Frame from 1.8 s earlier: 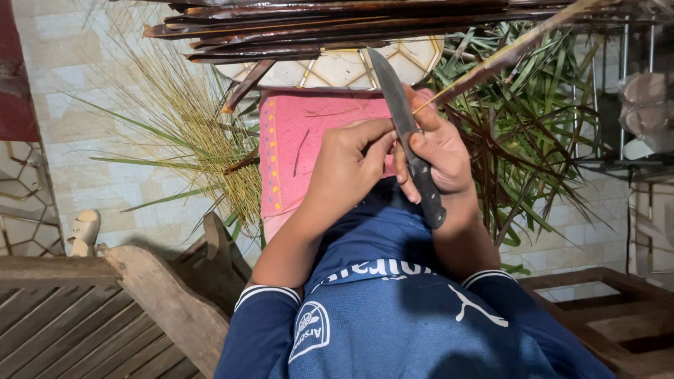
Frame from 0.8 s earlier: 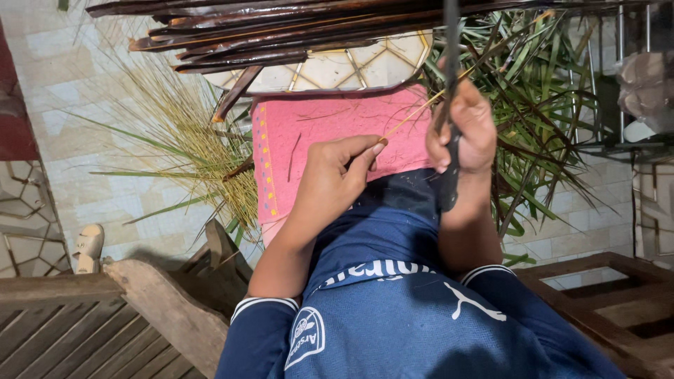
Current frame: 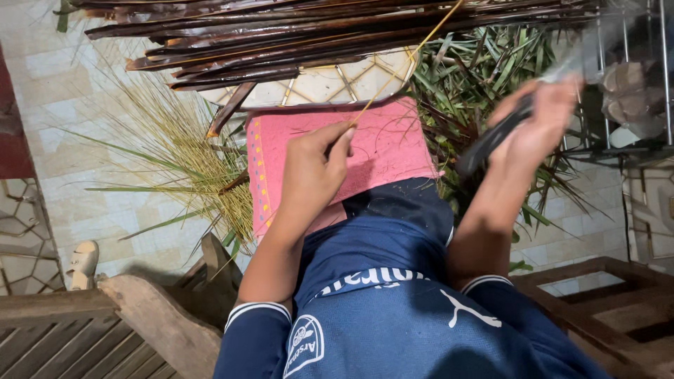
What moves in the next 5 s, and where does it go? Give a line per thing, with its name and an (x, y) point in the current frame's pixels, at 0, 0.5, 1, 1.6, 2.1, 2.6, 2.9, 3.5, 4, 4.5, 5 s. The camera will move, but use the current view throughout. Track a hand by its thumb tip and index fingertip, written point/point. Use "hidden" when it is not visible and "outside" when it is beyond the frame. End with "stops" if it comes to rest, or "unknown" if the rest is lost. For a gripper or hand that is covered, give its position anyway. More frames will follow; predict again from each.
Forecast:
black-handled kitchen knife: (532, 97) (396, 145) (411, 132) (439, 118) (428, 132) (438, 121) (461, 112) (521, 106) (500, 113) (490, 116) (496, 130)
palm leaflet with thin yellow midrib: (415, 53) (441, 69) (434, 79) (434, 98) (442, 110) (440, 115) (437, 117) (209, 112) hidden hidden hidden
left hand: (351, 132)/(360, 134) (373, 144)/(385, 140) (369, 151)/(379, 147) (353, 173)/(362, 168) (356, 178)/(370, 180) (353, 179)/(366, 186) (351, 183)/(362, 187) (204, 172)/(217, 158) (184, 185)/(177, 168) (195, 131)/(176, 121) (252, 44)/(250, 34)
right hand: (558, 84)/(532, 90) (397, 150)/(394, 111) (410, 132)/(410, 94) (440, 122)/(442, 85) (424, 140)/(416, 100) (436, 121)/(421, 93) (463, 109)/(454, 108) (544, 79)/(506, 72) (517, 95)/(491, 82) (517, 109)/(491, 97) (518, 112)/(487, 96)

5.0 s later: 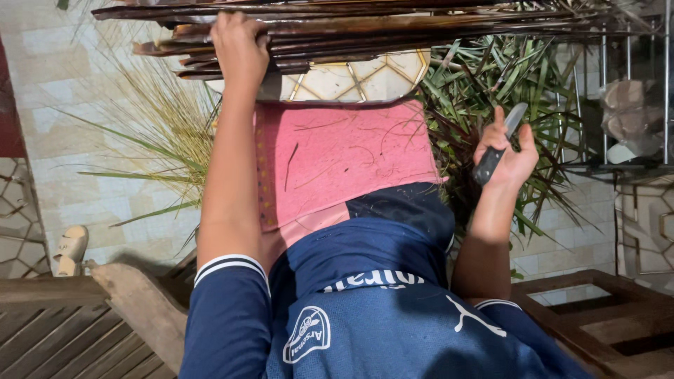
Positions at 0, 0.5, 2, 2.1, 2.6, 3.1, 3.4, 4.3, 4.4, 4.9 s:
black-handled kitchen knife: (503, 141) (496, 140) (498, 140) (499, 141) (508, 122) (435, 83) (463, 75) (412, 97) (405, 119) (431, 116)
long dark brown palm leaflet: (363, 36) (363, 36) (375, 25) (373, 14) outside (436, 64) (437, 59) (421, 49) (409, 47) (459, 53)
left hand: (265, 38)/(263, 27) outside (261, 33)/(265, 35) (260, 25)/(258, 26) outside (369, 111)/(374, 71) (321, 112)/(329, 84) (359, 114)/(355, 114) (352, 105)/(349, 105) (395, 130)/(402, 110)
right hand: (526, 125)/(497, 107) (516, 123)/(493, 106) (514, 123)/(496, 109) (515, 124)/(497, 110) (516, 111)/(499, 101) (424, 79)/(416, 60) (464, 48)/(456, 38) (412, 96)/(413, 60) (406, 119)/(404, 66) (426, 104)/(414, 136)

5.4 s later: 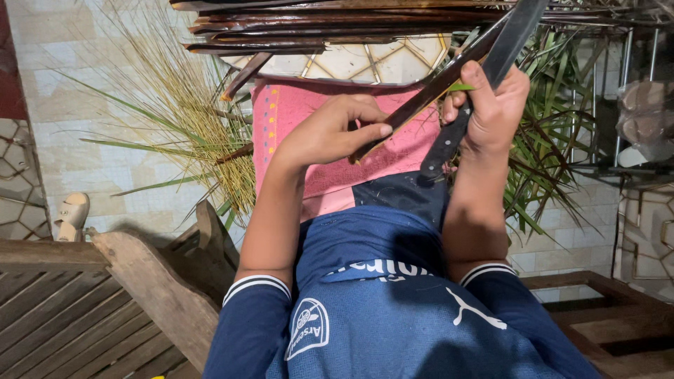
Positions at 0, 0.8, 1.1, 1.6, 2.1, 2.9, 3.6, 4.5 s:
black-handled kitchen knife: (487, 80) (418, 175) (417, 173) (421, 169) (418, 156) (413, 152) (445, 92) (418, 151)
long dark brown palm leaflet: (453, 72) (399, 39) (430, 43) (450, 36) (496, 46) (461, 43) (413, 45) (381, 54)
left hand: (391, 130)/(388, 144) (387, 81)/(389, 89) (393, 87)/(398, 77) (388, 85)/(400, 71) (391, 95)/(410, 79) (392, 82)/(395, 77) (397, 79)/(402, 82) (368, 86)/(361, 99)
right hand: (464, 64)/(467, 83) (415, 165)/(400, 138) (413, 163)/(401, 130) (418, 154)/(406, 126) (411, 133)/(405, 143) (382, 124)/(385, 132) (413, 81)/(435, 39) (411, 142)/(413, 96)

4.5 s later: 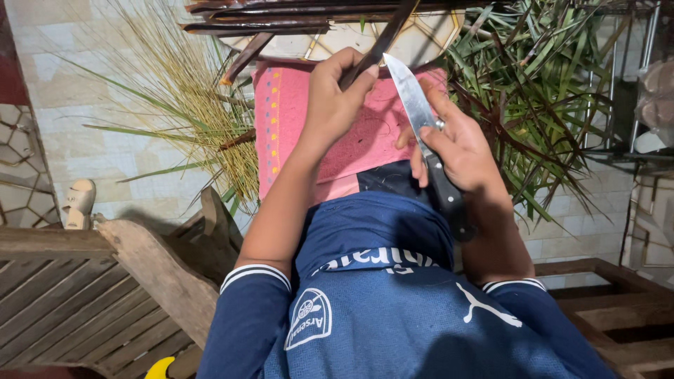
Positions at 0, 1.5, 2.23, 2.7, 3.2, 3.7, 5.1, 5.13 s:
black-handled kitchen knife: (428, 139) (431, 121) (418, 100) (431, 99) (403, 103) (414, 101) (442, 101) (432, 101)
long dark brown palm leaflet: (390, 34) (445, 66) (411, 63) (405, 81) (398, 78) (393, 85) (383, 91) (388, 90)
left hand: (375, 69)/(368, 84) (360, 137)/(363, 134) (396, 78)/(373, 86) (354, 120)/(338, 131) (367, 94)/(364, 74) (351, 109)/(346, 109) (349, 118)/(334, 87) (351, 114)/(340, 91)
right hand: (420, 130)/(422, 79) (422, 112)/(408, 63) (409, 89)/(416, 89) (422, 87)/(431, 93) (397, 91)/(406, 104) (417, 89)/(408, 104) (441, 83)/(429, 98) (434, 87)/(421, 102)

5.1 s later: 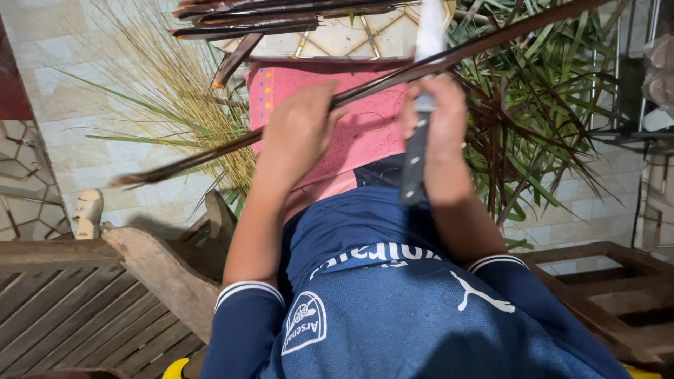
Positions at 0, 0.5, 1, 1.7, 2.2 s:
black-handled kitchen knife: (424, 93) (465, 90) (496, 92) (412, 98) (595, 69)
long dark brown palm leaflet: (379, 84) (363, 93) (355, 105) (345, 95) (422, 67)
left hand: (343, 112)/(331, 88) (279, 127)/(288, 115) (236, 145)/(252, 137) (334, 93)/(345, 79) (192, 113)/(194, 98)
right hand: (426, 78)/(413, 95) (467, 69)/(459, 38) (501, 67)/(496, 39) (470, 67)/(450, 54) (640, 27)/(628, 25)

